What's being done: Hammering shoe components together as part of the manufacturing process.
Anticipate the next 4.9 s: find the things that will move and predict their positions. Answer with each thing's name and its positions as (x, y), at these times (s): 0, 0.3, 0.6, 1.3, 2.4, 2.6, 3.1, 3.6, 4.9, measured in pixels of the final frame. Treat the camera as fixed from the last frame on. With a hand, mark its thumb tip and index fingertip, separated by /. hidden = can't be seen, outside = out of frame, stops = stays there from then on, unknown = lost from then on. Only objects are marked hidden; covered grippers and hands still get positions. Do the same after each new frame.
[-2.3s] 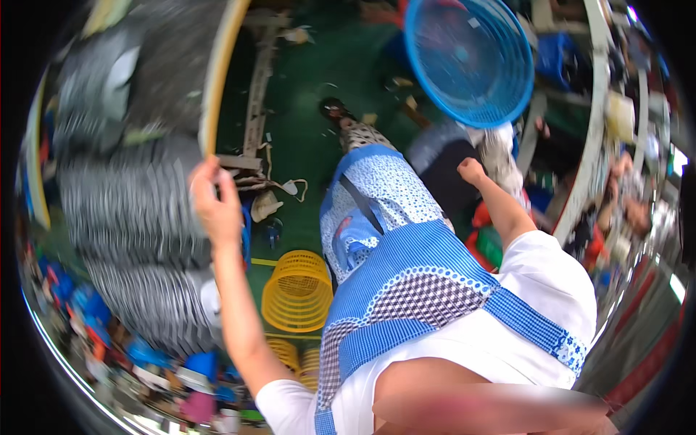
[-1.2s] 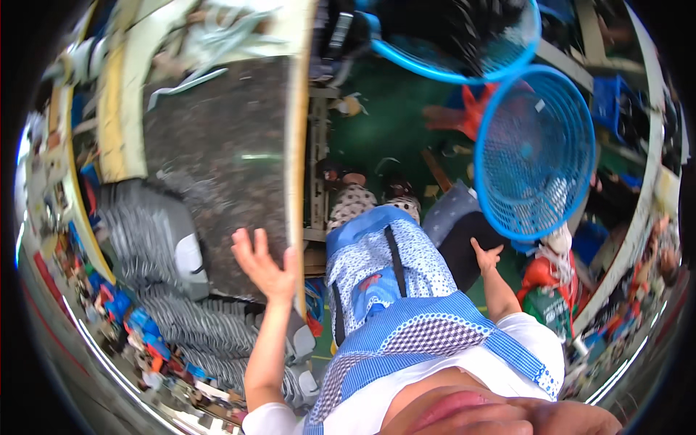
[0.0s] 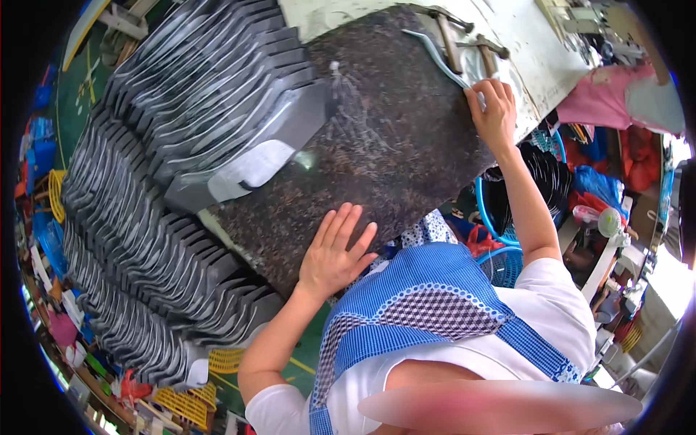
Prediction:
wooden-handled hammer: (446, 33) (446, 33) (432, 27) (452, 25) hidden hidden hidden hidden hidden
bunch of pale blue strips: (462, 76) (479, 93) (492, 105) stops
left hand: (373, 256)/(377, 226) (358, 249)/(363, 223) (373, 224)/(372, 197) (368, 42)/(300, 27) (418, 242)/(374, 189) (372, 77)/(306, 45) (420, 199)/(374, 145) (436, 253)/(401, 204) (417, 171)/(380, 124)
right hand: (466, 92)/(477, 90) (493, 92)/(495, 86) (418, 36)/(432, 21) (435, 138)/(428, 125) (441, 145)/(439, 143) (435, 146)/(433, 146) (445, 144)/(441, 144) stops

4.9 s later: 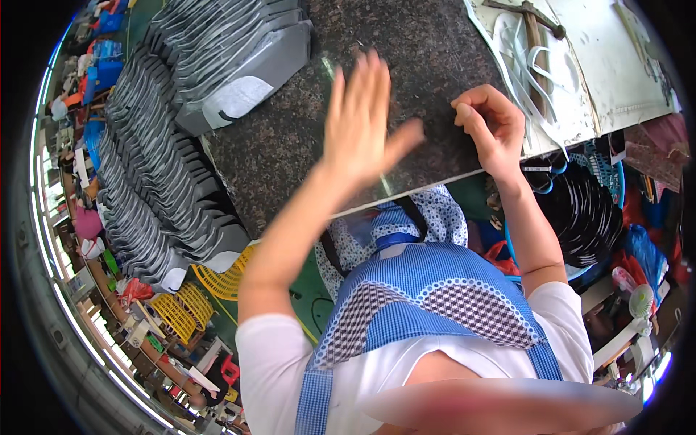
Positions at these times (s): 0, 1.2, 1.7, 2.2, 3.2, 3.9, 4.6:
left hand: (420, 133)/(381, 68) (377, 114)/(310, 59) (419, 67)/(346, 21) (432, 79)/(358, 26) (452, 185)/(425, 102) (374, 120)/(368, 106) (349, 146)/(369, 157)
right hand: (462, 107)/(458, 108) (463, 96)/(456, 95) (459, 94)/(453, 92) (466, 89)/(456, 88) (471, 96)/(461, 95) (470, 94)/(460, 93) (469, 89)/(460, 88)

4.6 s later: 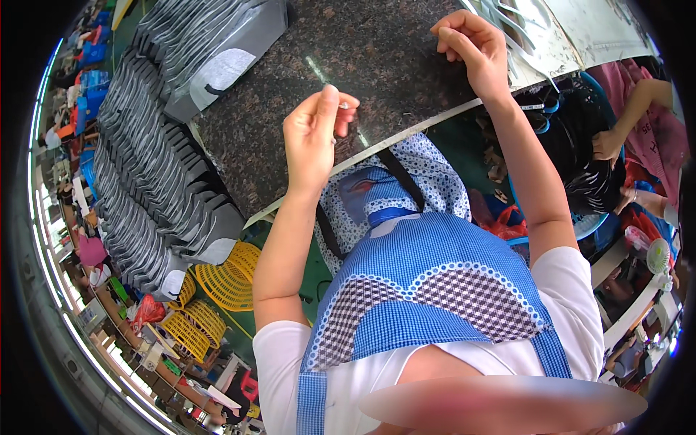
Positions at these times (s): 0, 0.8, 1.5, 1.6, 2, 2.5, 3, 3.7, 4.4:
left hand: (336, 93)/(358, 106) (454, 147)/(472, 154) (437, 113)/(468, 126) (431, 143)/(449, 141) (471, 124)/(484, 106) (368, 112)/(373, 90) (242, 138)/(254, 113) (231, 350)/(216, 313) (213, 280)/(193, 258)
right hand: (445, 31)/(437, 34) (435, 171)/(445, 138) (479, 148)/(474, 147) (429, 165)/(428, 133) (535, 76)/(518, 83) outside outside (301, 317)/(258, 316) (216, 320)/(179, 290)

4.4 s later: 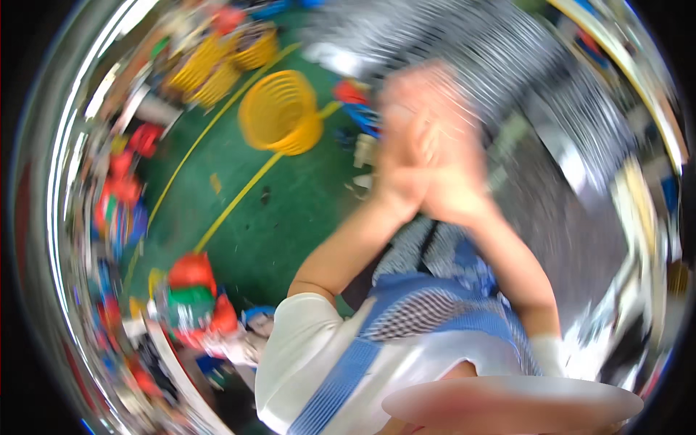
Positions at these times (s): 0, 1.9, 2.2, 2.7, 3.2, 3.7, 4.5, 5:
wooden-handled hammer: hidden (616, 320) (605, 316) (611, 279) (599, 284) (598, 273) (592, 273) (582, 267)
gray shoe upper with white patch: (568, 163) (517, 259) (522, 259) (535, 268) (534, 268) (532, 273) (539, 263) (534, 262)
left hand: (426, 156)/(417, 118) (541, 261)/(524, 256) (548, 263)/(557, 257) (551, 264)/(560, 262) (543, 260)/(554, 259) (535, 259)/(546, 259) (543, 256)/(547, 249) (531, 245)/(534, 242)
right hand: (414, 174)/(417, 114) (621, 321)/(616, 309) (582, 330)/(583, 325) (584, 292)/(589, 291) (571, 298)/(577, 292) (565, 293)/(571, 294) (566, 289)/(569, 290) (554, 281)/(561, 283)

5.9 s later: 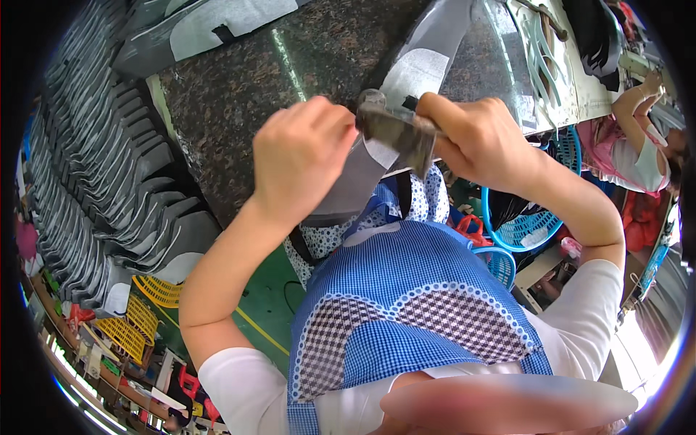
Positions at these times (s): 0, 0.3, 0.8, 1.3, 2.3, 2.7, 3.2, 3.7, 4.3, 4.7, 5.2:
wooden-handled hammer: (405, 130) (402, 129) (394, 150) (397, 164) (532, 69) (527, 71) (527, 59) (501, 62) (469, 59) (472, 86) (456, 94)
gray shoe upper with white patch: (409, 92) (409, 97) (404, 90) (406, 90) hidden outside outside hidden hidden hidden hidden
gray shoe upper with white patch: (231, 22) (231, 22) (231, 22) (231, 22) (231, 22) (231, 22) (350, 129) (348, 165) (361, 167) stops
left hand: (336, 135)/(341, 118) (334, 154)/(336, 144) (328, 176)/(324, 160) (329, 185)/(318, 178) unknown
right hand: (420, 134)/(432, 123) (413, 143)/(427, 128) (398, 169)/(401, 151) (401, 177)/(391, 158) (520, 81)/(505, 90) (518, 86)/(501, 91) (515, 77)/(498, 77) (478, 94)/(487, 87) (468, 96)/(478, 83) (459, 106)/(466, 91) (453, 115)/(457, 98)

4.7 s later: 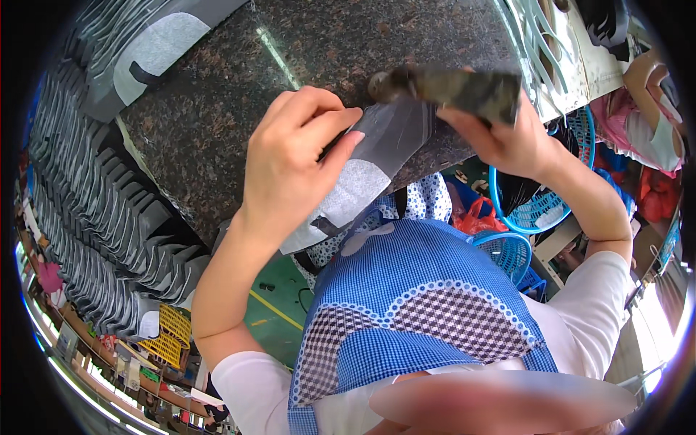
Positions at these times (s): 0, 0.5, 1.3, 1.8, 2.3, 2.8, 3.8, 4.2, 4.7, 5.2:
wooden-handled hammer: (457, 92) (437, 106) (421, 93) (417, 115) (386, 167) (381, 139) (369, 171) (356, 139) (367, 168) (423, 77)
gray shoe upper with white patch: (346, 196) (347, 196) (353, 187) (358, 166) (361, 172) (372, 131) (364, 108) (359, 100) (358, 114) (371, 122)
left hand: (349, 135)/(352, 114) (340, 153)/(344, 133) (340, 159)/(339, 152) (343, 153)/(335, 138) (325, 181)/(320, 177) (327, 166)/(326, 154) (309, 199)/(299, 184) (306, 206)/(292, 197) (307, 210)/(296, 210) (305, 207)/(289, 187)
right hand: (443, 118)/(449, 100) (437, 131)/(439, 110) (422, 132)/(420, 115) (421, 132)/(419, 113) (399, 169)/(404, 152) (399, 158)/(408, 143) (374, 185)/(383, 170) (362, 169)/(363, 152) (374, 185)/(360, 172) (409, 118)/(425, 116)

